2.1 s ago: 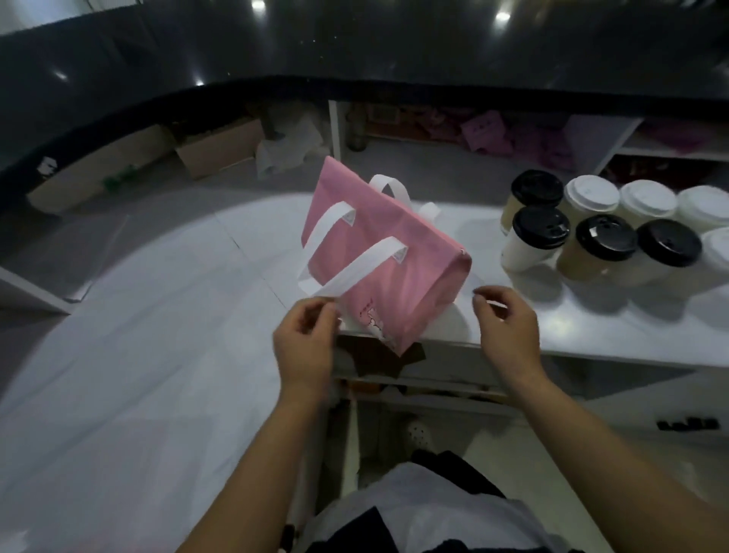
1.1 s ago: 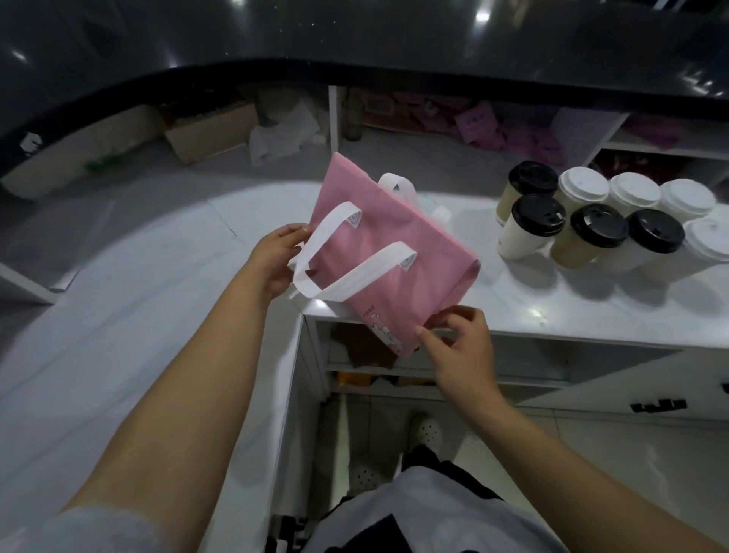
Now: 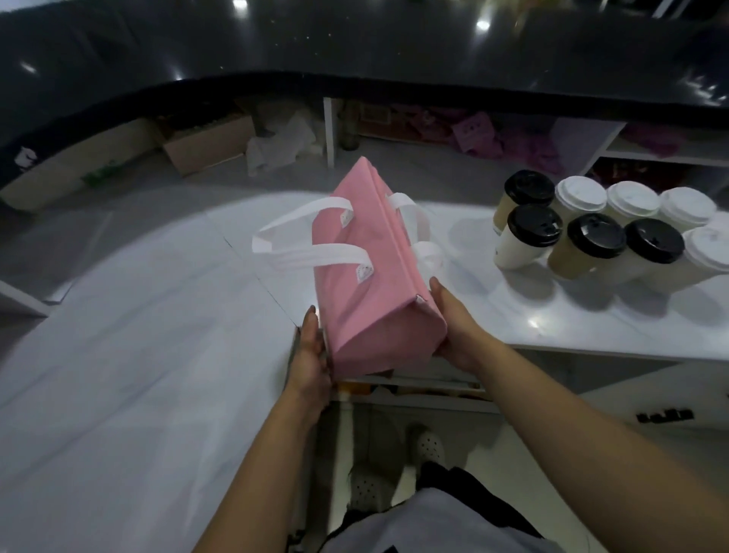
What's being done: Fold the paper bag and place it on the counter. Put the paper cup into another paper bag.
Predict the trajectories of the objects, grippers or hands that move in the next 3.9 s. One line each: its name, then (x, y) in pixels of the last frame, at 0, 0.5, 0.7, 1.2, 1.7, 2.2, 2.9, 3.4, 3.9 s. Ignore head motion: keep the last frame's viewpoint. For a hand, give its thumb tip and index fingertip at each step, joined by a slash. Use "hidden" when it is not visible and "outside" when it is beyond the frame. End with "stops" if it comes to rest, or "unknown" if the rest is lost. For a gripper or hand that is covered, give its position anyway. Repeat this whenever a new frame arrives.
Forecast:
pink bag with white handles: (374, 279) (409, 282) (477, 253) outside outside outside outside stops
left hand: (319, 312)/(342, 310) (370, 330)/(386, 318) (454, 316)/(470, 304) outside outside outside outside outside outside
right hand: (434, 276)/(406, 289) (468, 281)/(433, 296) (551, 265)/(511, 270) outside outside outside outside outside outside

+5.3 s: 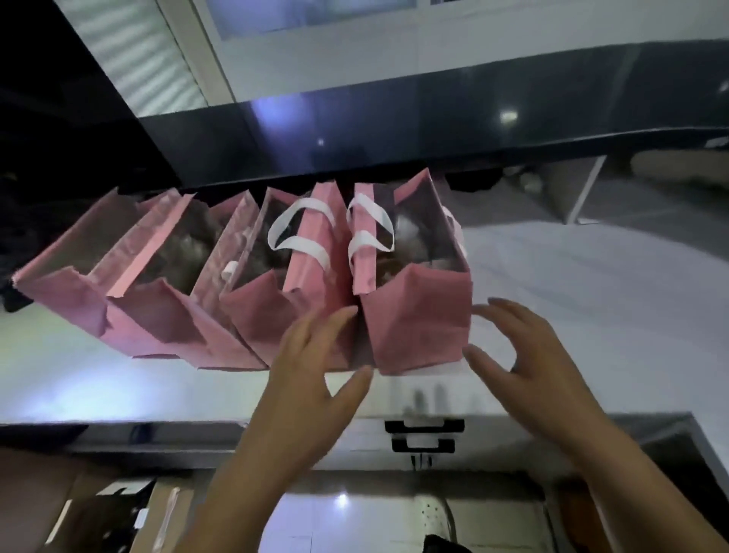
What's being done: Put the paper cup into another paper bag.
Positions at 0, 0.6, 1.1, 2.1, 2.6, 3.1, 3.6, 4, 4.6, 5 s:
pink bag with white handles: (412, 279) (419, 259) (638, 362) outside outside outside outside outside outside outside
left hand: (372, 367)/(363, 304) (384, 235)/(393, 194) (593, 299)/(637, 257) outside outside outside outside outside outside outside
right hand: (463, 347)/(465, 306) (462, 226)/(460, 226) outside unknown

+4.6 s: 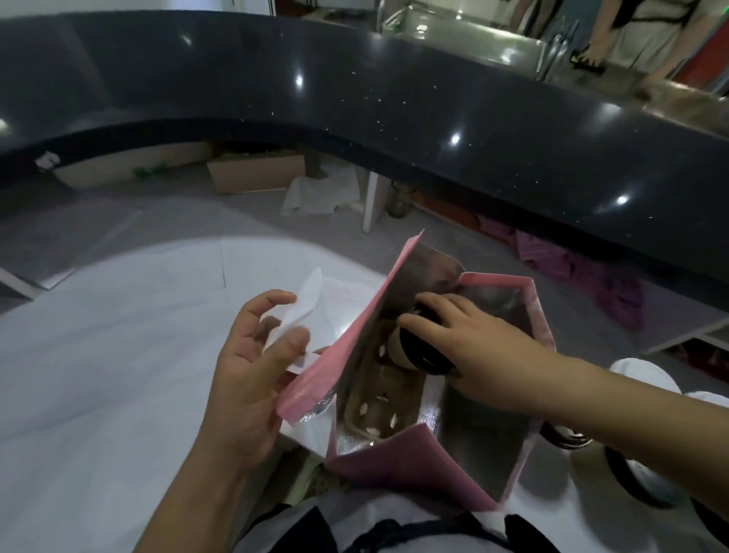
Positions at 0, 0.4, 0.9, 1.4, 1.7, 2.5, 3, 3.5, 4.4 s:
pink bag with white handles: (421, 382) (433, 382) (430, 376) (435, 374) (422, 365) (412, 336) stops
tan paper cup with black lid: (419, 342) (407, 352) (419, 354) (420, 355) (421, 353) (415, 315) stops
white paper cup with black lid: (565, 433) (565, 433) (565, 433) (565, 433) (565, 433) (565, 433) (547, 410) (586, 337) (382, 369)
left hand: (316, 332)/(302, 295) (356, 383)/(359, 303) (324, 361)/(356, 319) (338, 353)/(361, 304) (336, 321)/(360, 290) (400, 357)/(449, 278) (461, 512)/(515, 445) (370, 340)/(399, 324) (342, 396)/(333, 257)
right hand: (446, 363)/(394, 310) (421, 349)/(369, 325) (446, 360)/(387, 334) (439, 359)/(387, 338) (431, 347)/(389, 321) (535, 482)/(571, 437) (543, 446)/(537, 371) (597, 393)/(580, 285) (388, 391)/(345, 326)

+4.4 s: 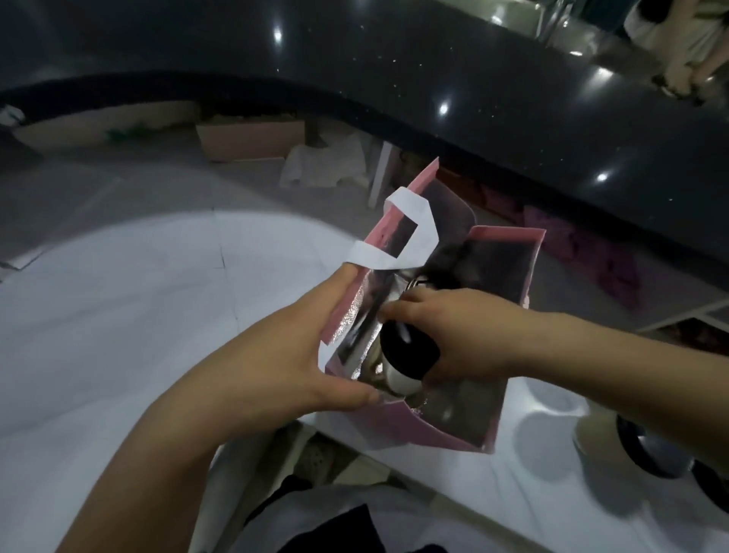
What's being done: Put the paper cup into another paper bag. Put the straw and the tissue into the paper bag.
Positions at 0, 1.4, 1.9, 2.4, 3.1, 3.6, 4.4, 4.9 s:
pink bag with white handles: (433, 319) (435, 332) (415, 318) stops
left hand: (399, 397)/(391, 244) (390, 364)/(413, 271) (702, 492)/(725, 391) outside outside outside outside outside
right hand: (420, 380)/(372, 312) (437, 343)/(403, 321) outside outside outside outside outside outside

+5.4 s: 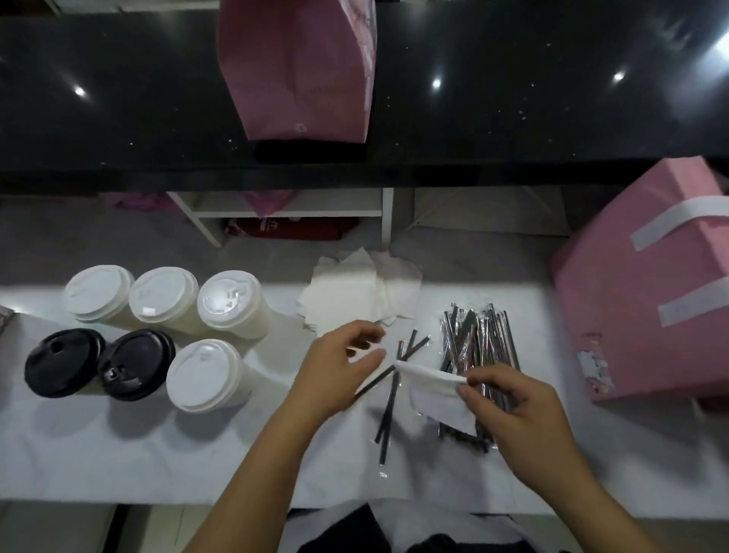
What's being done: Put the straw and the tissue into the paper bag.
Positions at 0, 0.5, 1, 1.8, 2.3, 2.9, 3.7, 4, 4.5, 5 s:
white tissues: (439, 396) (423, 406) (418, 388) (463, 403) (457, 415) (474, 443) (476, 401) (486, 399) (506, 388) (493, 393)
pair of wrapped black straws: (390, 388) (390, 388) (390, 388) (390, 388) (390, 388) (398, 370) (457, 374) (487, 395) (504, 388) (501, 400)
left hand: (385, 353)/(389, 339) (324, 324)/(318, 310) (312, 311)/(311, 309) (438, 395)/(430, 381) (445, 404)/(448, 376) (378, 389)/(387, 369) (456, 387)/(464, 367) (483, 411)/(489, 392) (482, 381)/(502, 380) (499, 417)/(497, 415)
right hand: (459, 388)/(459, 385) (446, 405)/(441, 400) (442, 388)/(436, 380) (493, 382)/(494, 375) (480, 408)/(479, 405) (487, 430)/(489, 444) (498, 406)/(495, 391) (503, 399)/(491, 383) (520, 380)/(508, 375) (506, 393)/(497, 382)

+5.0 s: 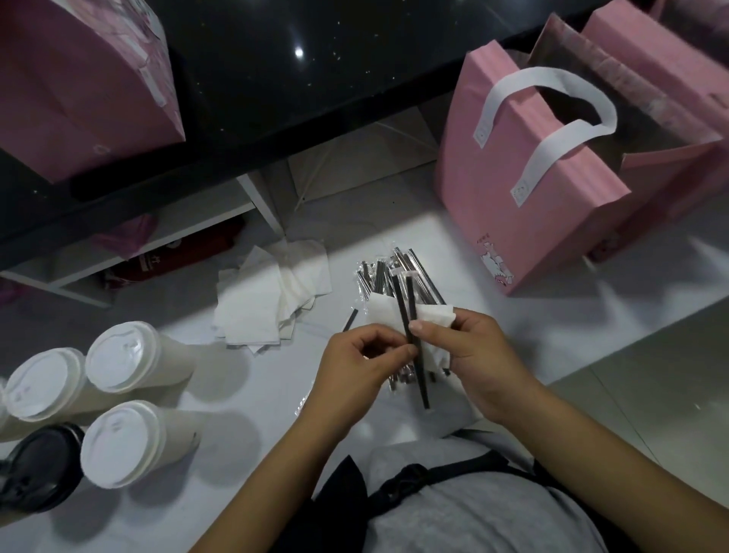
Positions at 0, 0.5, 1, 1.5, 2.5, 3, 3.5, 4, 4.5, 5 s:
white tissues: (410, 328) (414, 343) (423, 347) (355, 421) outside outside outside outside outside hidden
pair of wrapped black straws: (411, 333) (419, 346) (413, 351) (338, 419) outside outside outside outside hidden hidden
left hand: (415, 349)/(412, 348) (418, 353)/(365, 294) (412, 347)/(408, 319) (379, 448)/(334, 385) outside outside outside outside outside outside
right hand: (412, 324)/(404, 318) (417, 334)/(411, 326) (420, 335)/(419, 327) (348, 408)/(333, 397) outside outside outside outside outside outside

